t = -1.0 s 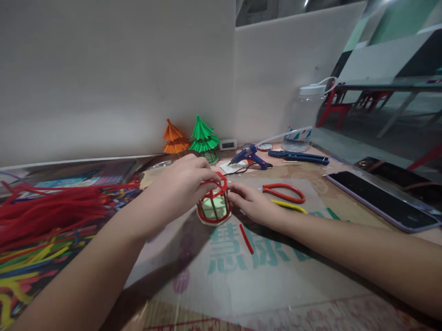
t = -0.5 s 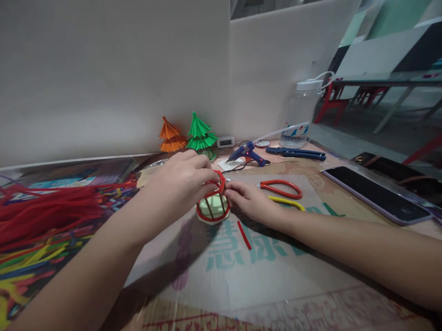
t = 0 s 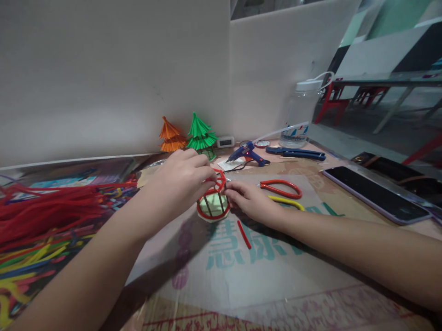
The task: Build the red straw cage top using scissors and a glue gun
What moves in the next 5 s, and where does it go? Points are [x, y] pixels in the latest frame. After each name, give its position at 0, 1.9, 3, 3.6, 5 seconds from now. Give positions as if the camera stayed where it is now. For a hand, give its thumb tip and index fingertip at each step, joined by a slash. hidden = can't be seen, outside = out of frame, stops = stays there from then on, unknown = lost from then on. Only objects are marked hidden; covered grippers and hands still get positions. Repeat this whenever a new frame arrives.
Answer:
red cage with pale green base: [213, 196] [218, 191] [218, 203] stops
left hand: [215, 182]/[211, 183] [219, 217]/[211, 180] [211, 213]/[209, 189] [210, 210]/[206, 187] [209, 209]/[206, 187]
right hand: [224, 191]/[226, 199] [231, 185]/[223, 187] [233, 191]/[231, 198] [232, 202]/[225, 202] [230, 204]/[225, 208]

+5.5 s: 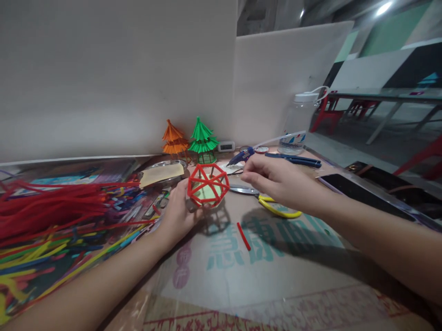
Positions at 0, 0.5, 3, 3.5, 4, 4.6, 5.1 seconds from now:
right hand: [241, 173]/[252, 183] [237, 183]/[242, 183] [239, 182]/[237, 185] [234, 187]/[230, 188] [239, 192]/[240, 191] [246, 192]/[241, 203] [241, 199]/[246, 211]

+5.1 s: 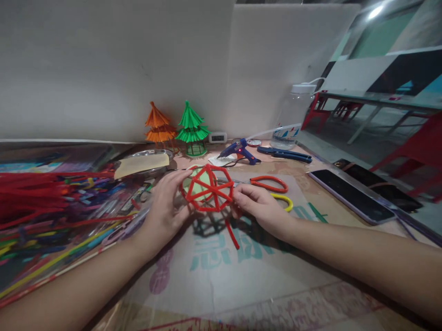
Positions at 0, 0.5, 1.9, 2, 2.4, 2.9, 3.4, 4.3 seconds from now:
red cage with pale green base: [209, 188] [188, 173] [212, 191] [207, 185] [203, 184] [206, 187] [210, 191] [212, 197]
left hand: [198, 200]/[193, 173] [192, 188]/[181, 168] [198, 203]/[195, 176] [199, 202]/[194, 174] [202, 202]/[195, 177] [202, 205]/[196, 177] [201, 204]/[198, 179] [196, 206]/[198, 179]
right hand: [231, 194]/[236, 206] [243, 172]/[245, 189] [234, 197]/[232, 199] [242, 186]/[232, 189] [227, 184]/[229, 194] [232, 179]/[234, 191] [248, 163]/[244, 178] [226, 195]/[222, 193]

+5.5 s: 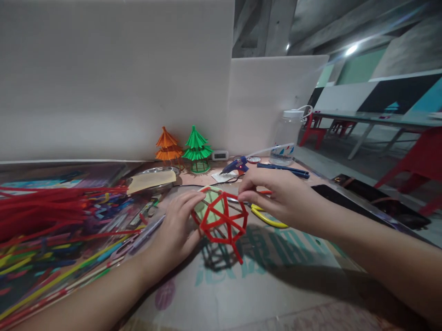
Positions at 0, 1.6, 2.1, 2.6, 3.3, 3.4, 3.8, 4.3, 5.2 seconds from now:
red cage with pale green base: [221, 215] [207, 204] [209, 208] stops
short red pipe cleaner piece: [237, 253] [237, 253] [237, 253] [237, 253] [237, 253] [237, 253] [241, 257] [173, 231] [173, 231]
long red pipe cleaner: hidden hidden hidden hidden [224, 224] [229, 224] [371, 125] [315, 172] [223, 189]
left hand: [203, 223]/[206, 198] [207, 218]/[203, 201] [168, 217]/[172, 206] [124, 216]/[121, 222] [243, 152]/[228, 155] [237, 159]/[228, 160] [223, 246]/[231, 248] unknown
right hand: [238, 193]/[241, 198] [239, 192]/[247, 196] [246, 190]/[247, 189] [236, 180]/[238, 180] [230, 130]/[226, 149] [254, 111]/[249, 140] [402, 5]/[374, 53] [266, 116]/[254, 124] [232, 187]/[236, 188]

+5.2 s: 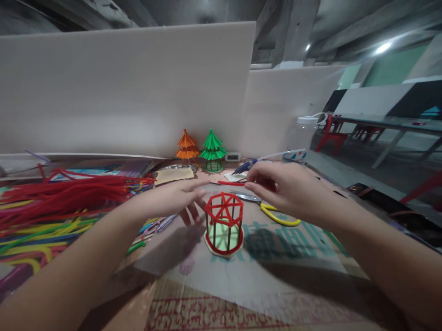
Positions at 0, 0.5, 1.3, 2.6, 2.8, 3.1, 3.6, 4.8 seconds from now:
red cage with pale green base: [224, 225] [225, 224] [227, 200] [226, 201] [227, 201] [227, 201] [223, 195] [222, 193]
long red pipe cleaner: [238, 184] [232, 192] [231, 182] [310, 253] [296, 250] [290, 253] [307, 247] [280, 244]
left hand: [212, 191]/[215, 187] [220, 194]/[212, 206] [224, 192]/[231, 191] [222, 184]/[227, 192] [220, 184]/[224, 195] [222, 185]/[228, 191] [216, 182]/[217, 185] [215, 181]/[217, 183]
right hand: [246, 183]/[249, 184] [243, 191]/[243, 195] [242, 188]/[244, 193] [242, 197]/[243, 201] [243, 195]/[243, 199] [243, 196]/[240, 197] [243, 192]/[241, 193] [239, 200]/[241, 207]

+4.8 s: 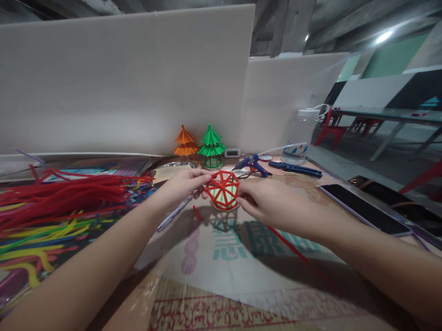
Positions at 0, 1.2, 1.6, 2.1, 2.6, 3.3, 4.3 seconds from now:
long red pipe cleaner: [284, 241] [287, 242] [292, 231] [314, 236] [234, 180] stops
left hand: [216, 178]/[218, 180] [215, 178]/[217, 182] [214, 178]/[215, 176] [216, 180]/[216, 180] [216, 179]/[205, 191] [230, 187]/[238, 181] [238, 188]/[241, 183]
right hand: [241, 197]/[243, 204] [242, 198]/[244, 204] [246, 188]/[250, 194] [242, 191]/[242, 198] [240, 190]/[244, 196] [243, 188]/[244, 194] [247, 180]/[253, 189]

